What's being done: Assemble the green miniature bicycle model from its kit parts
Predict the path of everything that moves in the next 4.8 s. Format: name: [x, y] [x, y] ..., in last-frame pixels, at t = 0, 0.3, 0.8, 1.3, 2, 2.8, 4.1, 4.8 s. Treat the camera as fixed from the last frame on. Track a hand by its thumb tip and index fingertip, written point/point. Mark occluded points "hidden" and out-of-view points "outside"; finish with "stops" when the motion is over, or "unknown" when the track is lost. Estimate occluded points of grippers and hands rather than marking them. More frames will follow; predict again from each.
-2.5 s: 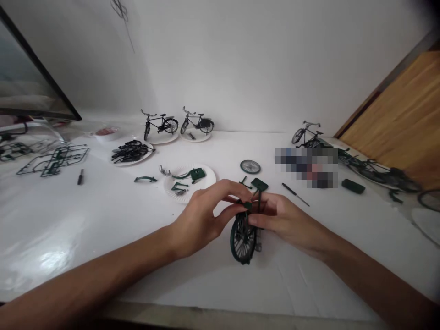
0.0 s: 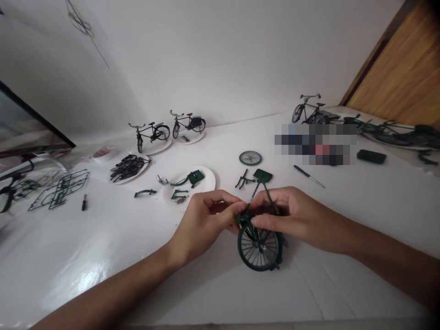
green miniature bicycle frame with rear wheel: [260, 234] [260, 232] [272, 236] [268, 233] [267, 230] [251, 179] [249, 185] [246, 186]
left hand: [248, 203]/[247, 212] [245, 207]/[247, 215] [251, 211]/[251, 222] [249, 210]/[250, 218] [249, 213]/[249, 217] [227, 191]/[227, 179] [222, 196]/[235, 196] [233, 187]/[229, 175]
right hand: [251, 221]/[248, 218] [251, 220]/[249, 212] [258, 223]/[254, 208] [256, 221]/[255, 209] [256, 225]/[253, 214] [267, 177]/[253, 183] [271, 171]/[259, 188] [265, 190]/[253, 183]

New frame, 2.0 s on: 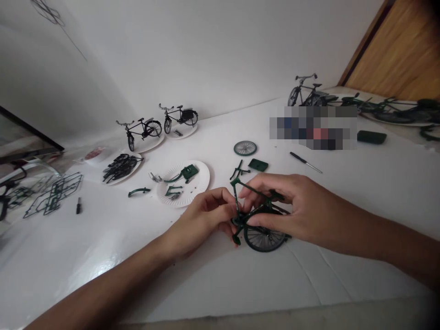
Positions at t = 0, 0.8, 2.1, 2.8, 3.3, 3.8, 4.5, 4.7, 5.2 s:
green miniature bicycle frame with rear wheel: [260, 221] [242, 169] [240, 175] [237, 177] [231, 193] [239, 198] [238, 199] [239, 200] [251, 201]
left hand: [242, 205]/[242, 209] [217, 183]/[217, 171] [212, 190]/[226, 189] [223, 179]/[220, 167] [221, 181]/[226, 174] [226, 183]/[224, 178] [226, 184]/[225, 178] [226, 185]/[222, 175] [240, 214]/[240, 205]
right hand: [248, 217]/[246, 205] [259, 166]/[245, 173] [263, 159]/[251, 179] [255, 180]/[244, 173] [263, 198]/[244, 176] [253, 179]/[241, 188] [253, 198]/[240, 188] [250, 196]/[239, 184] [252, 173]/[243, 179]

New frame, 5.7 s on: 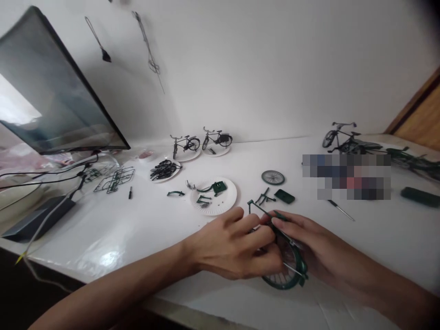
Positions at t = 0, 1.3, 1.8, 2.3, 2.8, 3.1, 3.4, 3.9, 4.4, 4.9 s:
green miniature bicycle frame with rear wheel: [283, 252] [271, 241] [272, 236] [273, 242] [273, 239] [272, 233] [272, 231] [272, 234] [276, 239] [275, 230]
left hand: [267, 248]/[267, 250] [273, 252]/[257, 239] [270, 244]/[255, 237] [273, 253]/[253, 242] [276, 249]/[257, 237] [271, 242]/[257, 235] [271, 241]/[256, 233] [269, 242]/[255, 235] [274, 248]/[259, 238] [271, 244]/[255, 236]
right hand: [273, 219]/[262, 215] [271, 216]/[265, 213] [275, 208]/[269, 207] [272, 212]/[264, 210] [268, 215]/[264, 221] [272, 208]/[268, 211] [274, 205]/[270, 209] [276, 209]/[270, 213] [274, 213]/[267, 213] [279, 207]/[272, 207]

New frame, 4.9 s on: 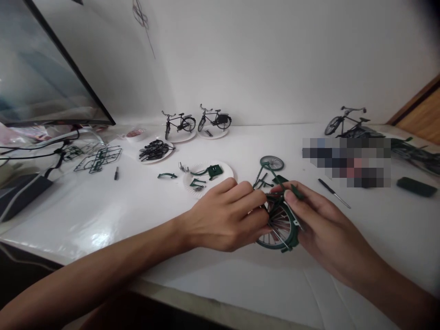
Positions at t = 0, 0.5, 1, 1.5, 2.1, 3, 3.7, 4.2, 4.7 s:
green miniature bicycle frame with rear wheel: [276, 215] [273, 216] [273, 214] [271, 221] [273, 214] [274, 219] [274, 219] [276, 218] [276, 224]
left hand: [270, 230]/[253, 221] [258, 217]/[252, 218] [265, 224]/[250, 220] [267, 220]/[255, 217] [257, 217]/[252, 219] [260, 218]/[252, 220] [257, 217]/[255, 219] [261, 219]/[250, 221] [268, 220]/[253, 223]
right hand: [284, 191]/[274, 191] [280, 194]/[276, 199] [281, 192]/[277, 199] [276, 195]/[272, 200] [280, 191]/[277, 199] stops

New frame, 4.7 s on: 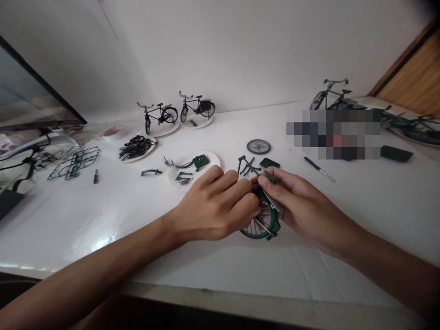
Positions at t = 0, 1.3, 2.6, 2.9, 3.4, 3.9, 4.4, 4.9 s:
green miniature bicycle frame with rear wheel: [261, 207] [265, 204] [264, 202] [264, 201] [268, 215] [267, 214] [267, 216] [263, 215]
left hand: [253, 204]/[239, 209] [263, 212]/[243, 209] [245, 204]/[244, 205] [247, 203]/[245, 203] [253, 208]/[242, 215] [261, 222]/[241, 218] [255, 222]/[236, 222] [251, 208]/[240, 216]
right hand: [260, 174]/[259, 183] [264, 170]/[266, 185] [265, 171]/[262, 182] [264, 171]/[263, 181] [258, 181]/[258, 191] [259, 182]/[260, 191] stops

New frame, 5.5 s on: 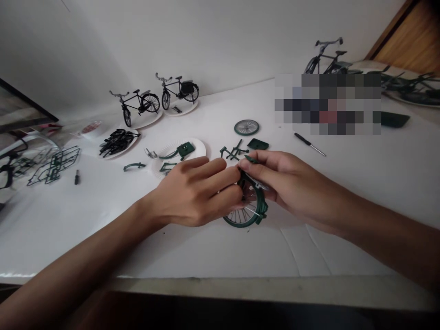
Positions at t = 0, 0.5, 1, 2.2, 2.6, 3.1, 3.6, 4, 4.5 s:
green miniature bicycle frame with rear wheel: [247, 196] [249, 194] [235, 172] [242, 163] [240, 163] [243, 161] [243, 157] [242, 158] [240, 161]
left hand: [241, 203]/[225, 199] [225, 190]/[223, 196] [224, 177]/[216, 181] [229, 176]/[228, 175] [230, 180]/[222, 180] [229, 174]/[227, 174] [221, 172]/[220, 175] [222, 175]/[222, 177] [229, 175]/[223, 175]
right hand: [238, 167]/[239, 172] [238, 166]/[241, 173] [240, 158]/[234, 161] [232, 181]/[234, 190] [235, 185]/[236, 192] [231, 180]/[234, 189] [237, 173]/[241, 183] stops

